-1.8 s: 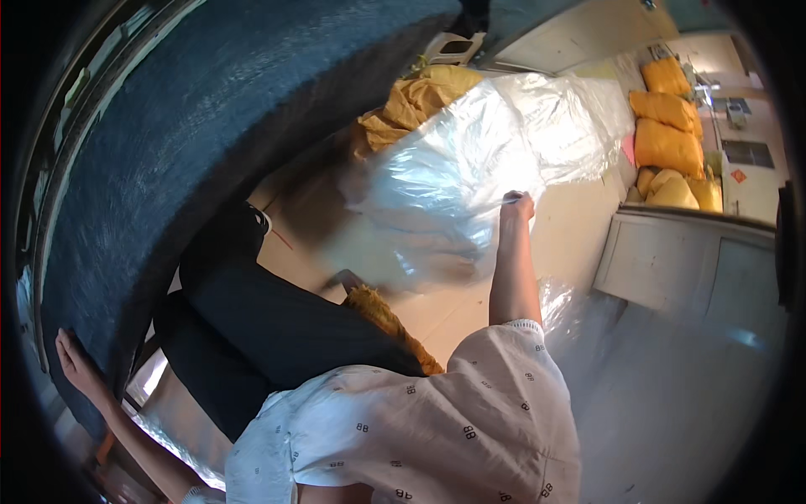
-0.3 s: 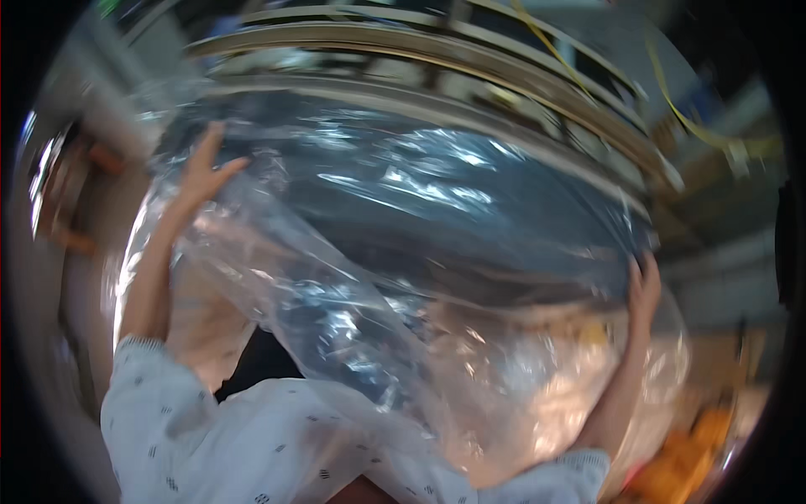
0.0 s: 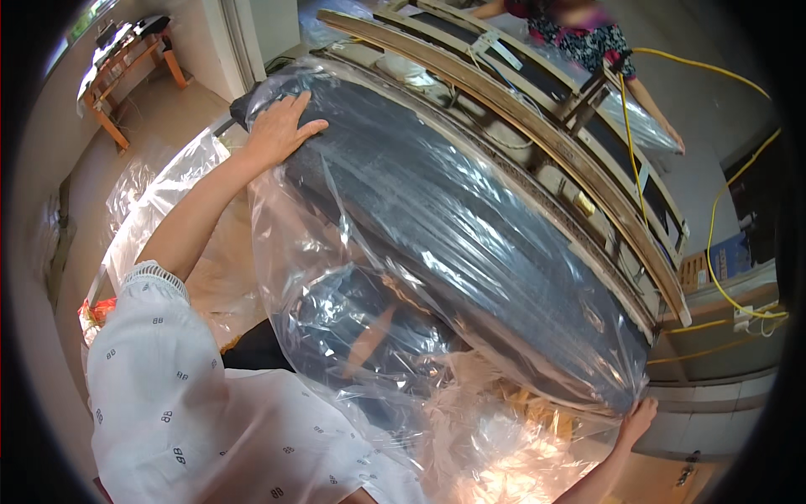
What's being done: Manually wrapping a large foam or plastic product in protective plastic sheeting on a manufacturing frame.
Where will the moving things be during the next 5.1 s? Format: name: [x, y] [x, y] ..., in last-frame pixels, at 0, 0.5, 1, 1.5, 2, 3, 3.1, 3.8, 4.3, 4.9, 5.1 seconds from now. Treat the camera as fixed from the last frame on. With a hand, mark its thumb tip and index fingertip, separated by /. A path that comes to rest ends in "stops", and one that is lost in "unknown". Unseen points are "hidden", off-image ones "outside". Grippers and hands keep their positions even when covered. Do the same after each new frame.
large clear plastic sheet: [422, 283] [427, 264] [421, 265] [422, 256] [443, 253] [384, 207] stops
narrow clear plastic sheet: [164, 202] [164, 202] [164, 202] [164, 202] [164, 220] [129, 244] [124, 245] [121, 254] [483, 341] [489, 447] [460, 431]
left hand: [323, 126]/[306, 97] [334, 123]/[322, 96] [331, 110]/[318, 91] [225, 192]/[219, 194] [220, 192]/[216, 196] [257, 382]/[275, 395] [229, 342]/[252, 353] [291, 422]/[306, 423] [340, 285]/[369, 233] [522, 312]/[510, 310] [485, 315]/[485, 308]
right hand: [637, 402]/[641, 402] [635, 369]/[646, 362] [621, 312]/[623, 297] [573, 284]/[580, 261] [584, 281]/[595, 263] [212, 242]/[216, 236] [227, 222]/[226, 220] [196, 250]/[206, 238] outside [568, 453]/[590, 432] [535, 358]/[542, 345]

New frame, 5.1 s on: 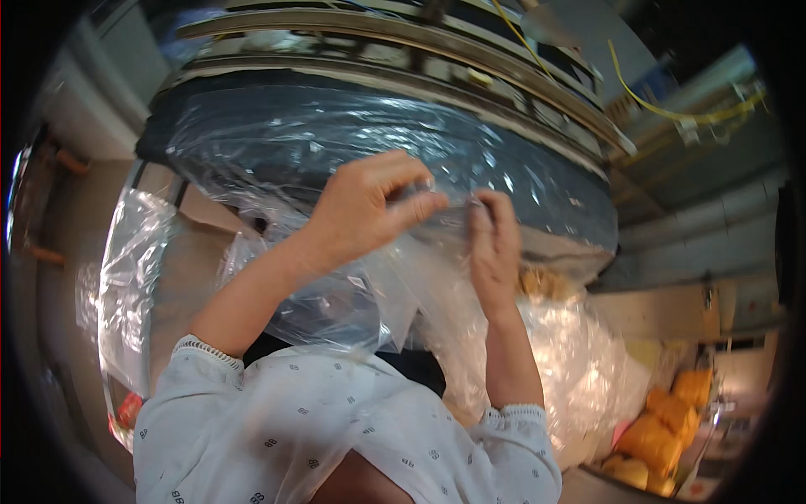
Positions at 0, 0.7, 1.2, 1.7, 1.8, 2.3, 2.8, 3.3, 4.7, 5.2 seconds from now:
narrow clear plastic sheet: [422, 277] [300, 179] [297, 182] [295, 188] [294, 191] [301, 182] [293, 183] [278, 190] [423, 212] [420, 217]
left hand: [412, 192]/[410, 188] [171, 121]/[171, 121] [178, 111]/[182, 108] [176, 176]/[173, 176] [176, 178]/[172, 178] [230, 98]/[215, 101] [210, 96]/[206, 100] [192, 106]/[185, 108] [165, 110]/[163, 108] unknown
right hand: [483, 215]/[483, 201] [552, 190]/[555, 204] [545, 196]/[555, 214] [543, 198]/[555, 215] [542, 197]/[554, 214] [544, 200]/[558, 216] [543, 208]/[549, 217] [555, 272]/[553, 261] [601, 204]/[604, 206] [580, 194]/[581, 192]

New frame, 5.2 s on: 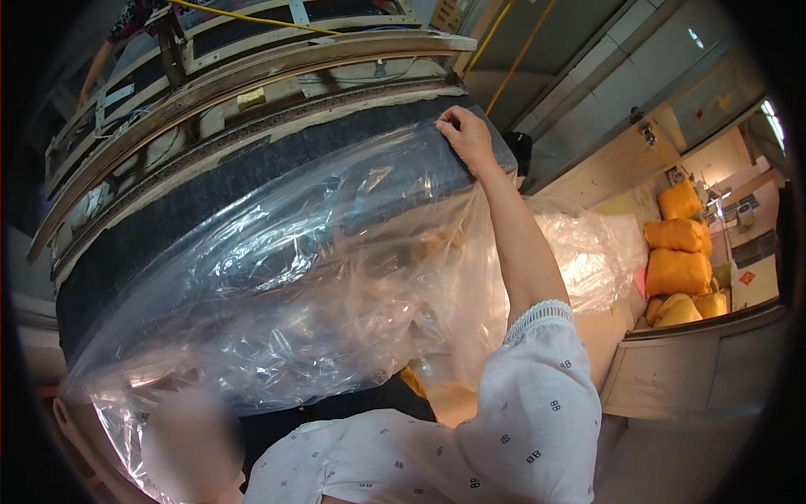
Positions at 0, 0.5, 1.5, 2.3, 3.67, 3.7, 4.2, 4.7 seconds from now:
large clear plastic sheet: hidden [436, 331] [332, 319] [336, 310] [308, 374] [312, 373] [380, 253] [294, 276]
narrow clear plastic sheet: [283, 277] [258, 242] [264, 242] [252, 246] [271, 356] [275, 355] [268, 343] [240, 362]
right hand: [442, 126]/[443, 123] [487, 36]/[479, 38] [440, 79]/[454, 80] [425, 116]/[436, 126] [525, 331]/[522, 329] [539, 340]/[537, 339] [562, 96]/[580, 68] [470, 117]/[471, 102]

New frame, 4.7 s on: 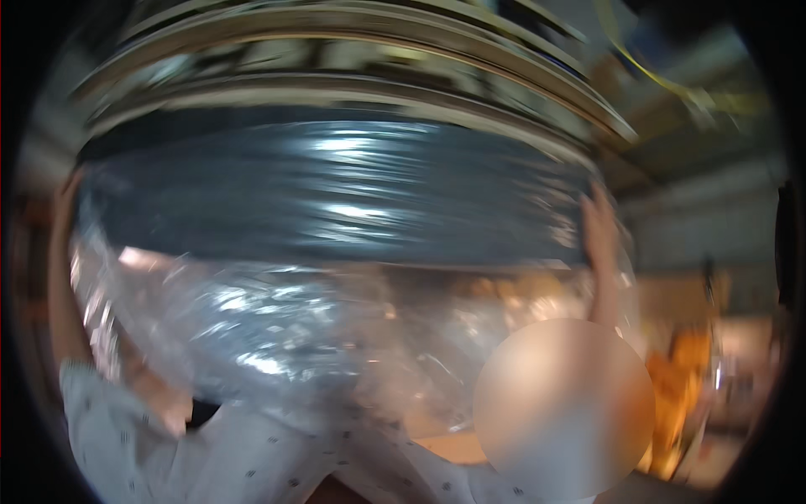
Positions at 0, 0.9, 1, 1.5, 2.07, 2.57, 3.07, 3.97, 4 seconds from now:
large clear plastic sheet: [353, 265] [255, 291] [215, 304] [251, 234] [365, 246] [375, 280] [382, 276] [382, 301] [382, 301]
narrow clear plastic sheet: [252, 321] [181, 278] [153, 287] [184, 255] [332, 337] [336, 264] [332, 253] [315, 265] [314, 265]
left hand: [78, 174]/[84, 173] [100, 139]/[101, 138] [99, 142]/[99, 141] [103, 136]/[106, 133] [103, 136]/[104, 136] [73, 174]/[74, 175] [68, 179]/[68, 176] [36, 256]/[36, 245] [35, 260]/[36, 249]
right hand: [588, 201]/[594, 185] [78, 243]/[76, 237] [83, 244]/[85, 233] [425, 336]/[460, 337] [735, 359]/[734, 343] [550, 249]/[568, 221] [554, 204]/[576, 194] [533, 165]/[538, 165] [532, 164]/[536, 164]

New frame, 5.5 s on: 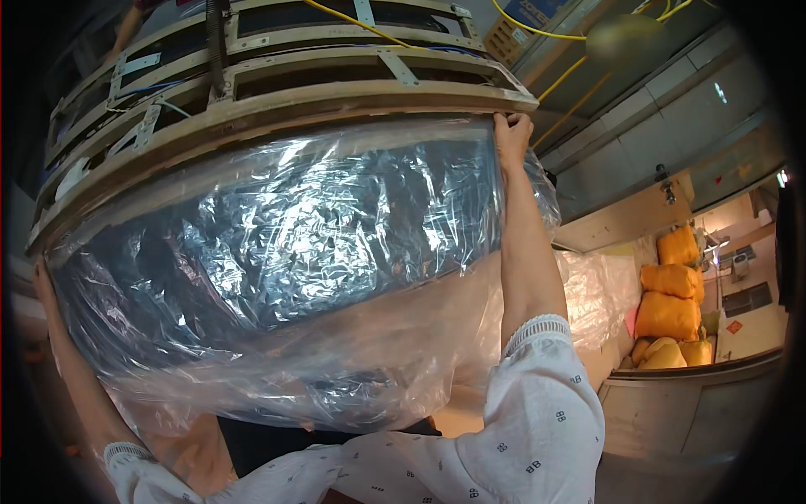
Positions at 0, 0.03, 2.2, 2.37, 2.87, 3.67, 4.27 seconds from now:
large clear plastic sheet: [334, 283] [334, 283] [403, 355] [400, 309] [316, 309] [232, 339] [254, 339]
narrow clear plastic sheet: [296, 265] [296, 264] [313, 399] [311, 382] [270, 386] [177, 353] [183, 336]
left hand: [42, 254]/[41, 254] [39, 255]/[40, 253] [47, 318]/[50, 320] [51, 314]/[56, 321] [62, 302]/[64, 294] [63, 270]/[65, 270] [67, 262]/[69, 256]
right hand: [499, 113]/[510, 118] [501, 113]/[511, 119] [632, 225]/[627, 224] [645, 150]/[640, 143] [532, 159]/[533, 145] [111, 387]/[102, 381] [403, 275]/[437, 277]

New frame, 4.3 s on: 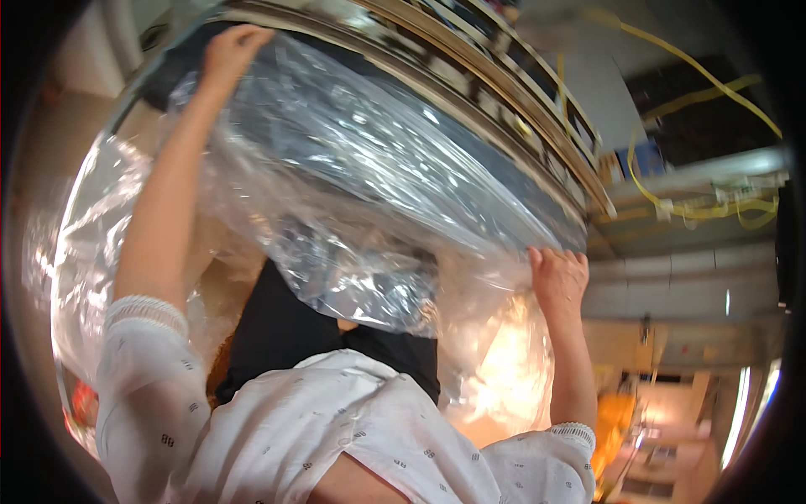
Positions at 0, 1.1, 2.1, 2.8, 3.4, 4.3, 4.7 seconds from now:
large clear plastic sheet: [371, 233] [404, 225] [457, 260] [454, 259] [436, 267] [434, 225] [433, 227]
narrow clear plastic sheet: [365, 183] [403, 256] [429, 222] [413, 215] [410, 224] [425, 187] [424, 190]
left hand: [269, 35]/[262, 34] [212, 38]/[205, 40] [200, 49]/[197, 47] [90, 82]/[95, 73] [75, 159]/[77, 150] [254, 9]/[247, 8] [216, 12]/[209, 16]
right hand: [534, 251]/[544, 264] [514, 314]/[511, 311] [554, 252]/[557, 256] [535, 224]/[543, 213] [536, 207]/[538, 207] [564, 200]/[568, 205] [575, 204]/[575, 212]

